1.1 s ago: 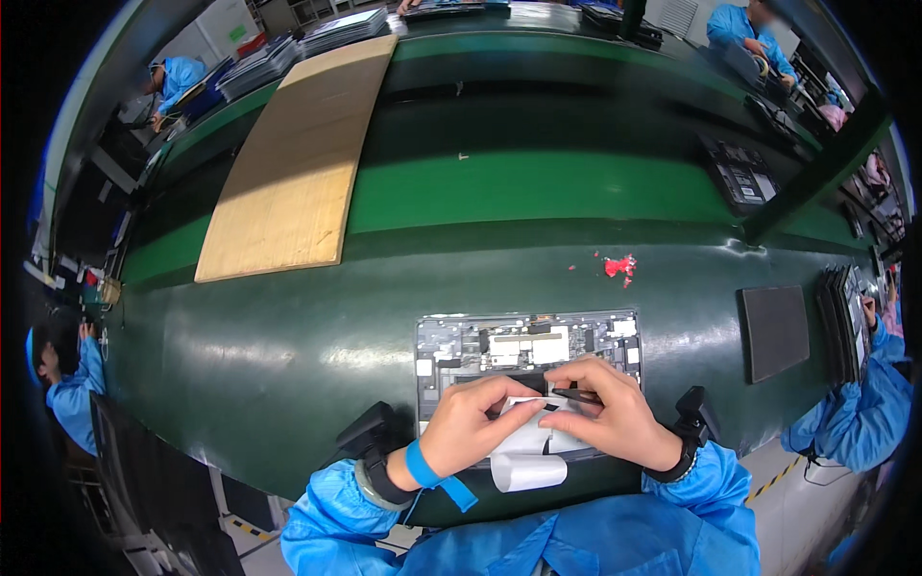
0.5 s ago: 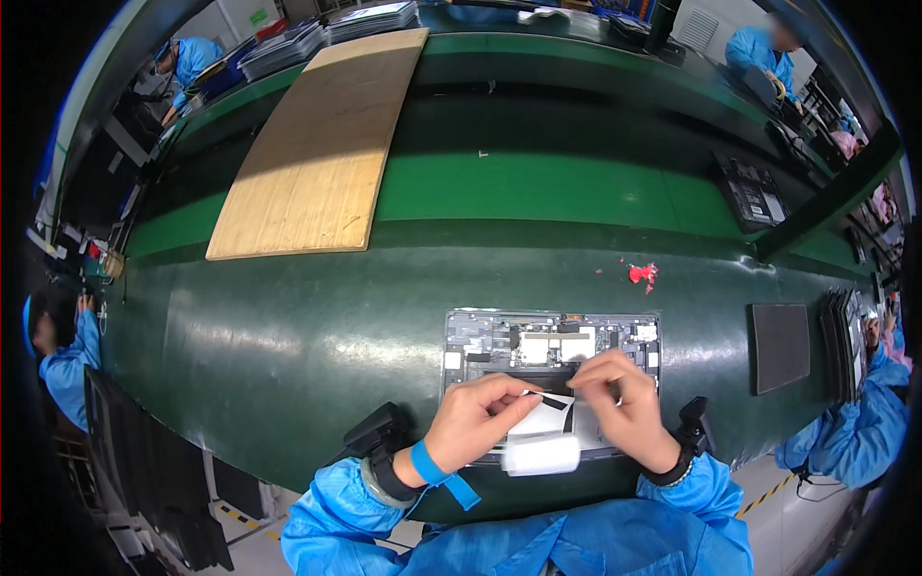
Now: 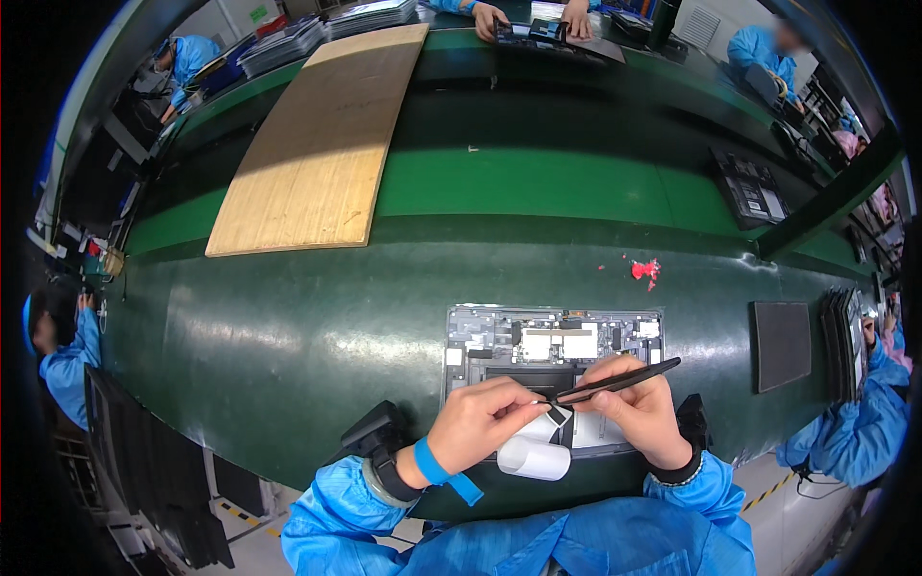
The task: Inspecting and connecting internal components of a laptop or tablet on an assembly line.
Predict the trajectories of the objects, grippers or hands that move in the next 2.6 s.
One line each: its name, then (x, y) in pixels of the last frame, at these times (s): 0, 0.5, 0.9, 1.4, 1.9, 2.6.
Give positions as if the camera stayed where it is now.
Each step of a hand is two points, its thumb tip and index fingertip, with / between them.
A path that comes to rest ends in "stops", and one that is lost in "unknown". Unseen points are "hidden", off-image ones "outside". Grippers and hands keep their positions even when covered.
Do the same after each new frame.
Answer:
black tweezers: (617, 382) (608, 388) (615, 392) (606, 333) (594, 321) (591, 327)
curled white tape backing strip: (536, 444) (539, 442) (549, 441) (499, 419) (511, 418) (514, 407)
small black tape piece: (550, 400) (547, 400) (553, 401) (544, 342) (532, 324) (532, 326)
left hand: (538, 409)/(533, 401) (537, 409)/(538, 398) (538, 409)/(535, 400) (512, 382)/(515, 374) (513, 375)/(515, 363) (509, 367)/(511, 357)
right hand: (596, 397)/(590, 378) (576, 407)/(575, 386) (583, 404)/(584, 388) (579, 340)/(591, 330) (566, 318)/(581, 318) (557, 327)/(574, 326)

